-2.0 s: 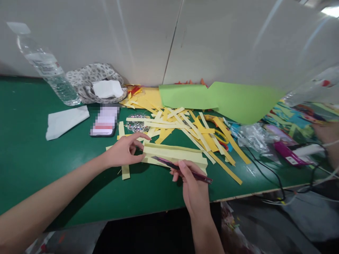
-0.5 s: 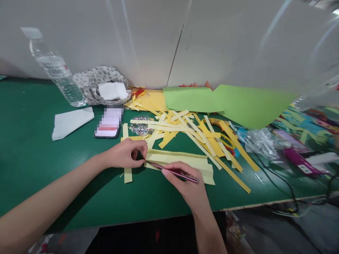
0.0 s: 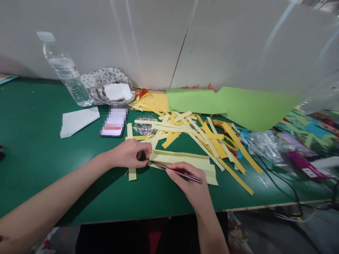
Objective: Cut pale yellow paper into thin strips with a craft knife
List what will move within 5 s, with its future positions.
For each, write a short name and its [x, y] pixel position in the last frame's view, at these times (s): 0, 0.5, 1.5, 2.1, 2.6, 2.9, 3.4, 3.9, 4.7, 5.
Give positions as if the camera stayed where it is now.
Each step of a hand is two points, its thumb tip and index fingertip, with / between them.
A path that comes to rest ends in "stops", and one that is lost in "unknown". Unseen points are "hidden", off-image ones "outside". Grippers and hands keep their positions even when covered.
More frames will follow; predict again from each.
magenta craft knife: [177, 172] [194, 177] [236, 190] [273, 202] [182, 172] [178, 170] [198, 174] [218, 179] [264, 193] [271, 199]
right hand: [168, 169]/[168, 170] [182, 174]/[183, 173] [220, 186]/[221, 183] [251, 194]/[256, 191] [169, 169]/[172, 170] [166, 167]/[169, 168] [185, 171]/[188, 171] [207, 175]/[210, 175] [247, 187]/[249, 187] [246, 187]/[250, 186]

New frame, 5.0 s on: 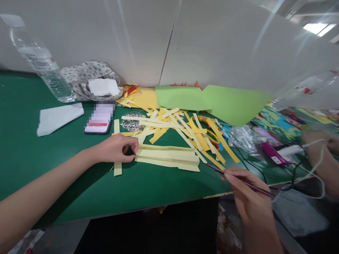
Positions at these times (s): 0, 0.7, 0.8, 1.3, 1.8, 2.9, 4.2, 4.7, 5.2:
magenta craft knife: [241, 181] [161, 165] [162, 165] [192, 169] [207, 173] [231, 184] [200, 168] [227, 175] [236, 180]
right hand: [222, 173]/[226, 172] [152, 163]/[153, 164] [154, 163]/[155, 165] [181, 167]/[183, 167] [197, 172]/[200, 171] [213, 177]/[217, 177] [190, 167]/[192, 166] [214, 172]/[218, 172] [222, 175]/[226, 174]

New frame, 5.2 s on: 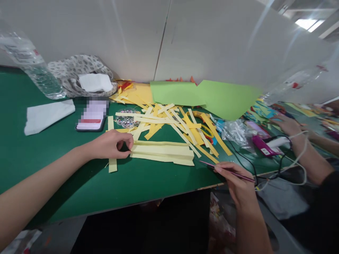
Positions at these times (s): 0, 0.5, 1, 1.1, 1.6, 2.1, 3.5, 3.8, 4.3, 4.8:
magenta craft knife: [228, 171] [179, 165] [177, 161] [182, 161] [207, 164] [229, 170] [194, 164] [201, 167] [159, 163] [173, 164]
right hand: [215, 167]/[219, 166] [171, 163]/[172, 163] [167, 159]/[170, 160] [173, 159]/[175, 160] [195, 162]/[198, 161] [216, 165]/[220, 165] [183, 160]/[185, 161] [187, 162]/[189, 163] [150, 161]/[150, 163] [165, 162]/[165, 163]

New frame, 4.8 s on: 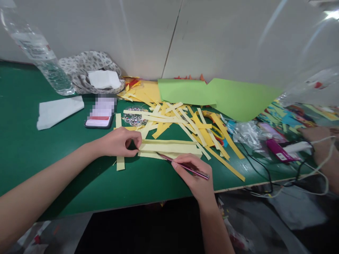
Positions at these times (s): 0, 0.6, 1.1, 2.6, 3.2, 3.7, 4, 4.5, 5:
magenta craft knife: [183, 166] [175, 170] [165, 163] [184, 169] [168, 166] [166, 166] [163, 172] [162, 175] [158, 179]
right hand: [174, 163]/[175, 164] [166, 166]/[167, 168] [156, 161]/[156, 163] [175, 164]/[175, 167] [159, 163]/[159, 165] [157, 162]/[154, 160] [149, 161]/[147, 162] [148, 162]/[147, 167] [148, 165]/[145, 170]

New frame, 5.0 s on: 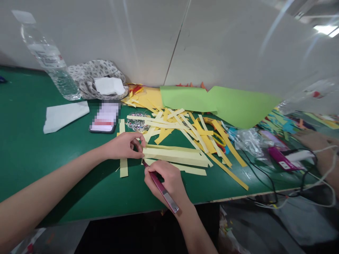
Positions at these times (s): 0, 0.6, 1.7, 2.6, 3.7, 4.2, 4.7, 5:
magenta craft knife: [160, 186] [158, 189] [186, 206] [219, 164] [181, 179] [179, 178] [179, 182] [179, 182]
folded pale yellow paper sheet: [174, 155] [174, 154] [170, 141] [211, 132] [170, 152] stops
left hand: [144, 157]/[143, 148] [145, 157]/[139, 151] [147, 142]/[146, 134] [155, 152]/[155, 148] [148, 155]/[148, 139] [144, 156]/[149, 142] [139, 156]/[148, 142] [138, 156]/[147, 143]
right hand: [150, 171]/[147, 176] [149, 173]/[146, 178] [169, 178]/[162, 169] [195, 143]/[211, 152] [169, 162]/[169, 158] [172, 161]/[170, 161] [170, 165]/[170, 160] [170, 166]/[170, 160]

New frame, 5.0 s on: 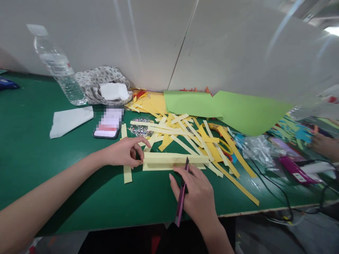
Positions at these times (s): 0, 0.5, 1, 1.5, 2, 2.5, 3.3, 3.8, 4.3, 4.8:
magenta craft knife: [182, 193] [204, 203] [188, 200] [178, 181] [174, 179] [173, 178] [201, 187] [169, 180] [188, 183] [201, 189]
right hand: [173, 176]/[173, 169] [197, 194]/[193, 175] [166, 189]/[163, 189] [159, 171]/[157, 171] [156, 171]/[156, 172] [157, 172]/[156, 174] [181, 178]/[181, 178] [155, 174]/[153, 174] [172, 176]/[171, 176] [183, 180]/[183, 180]

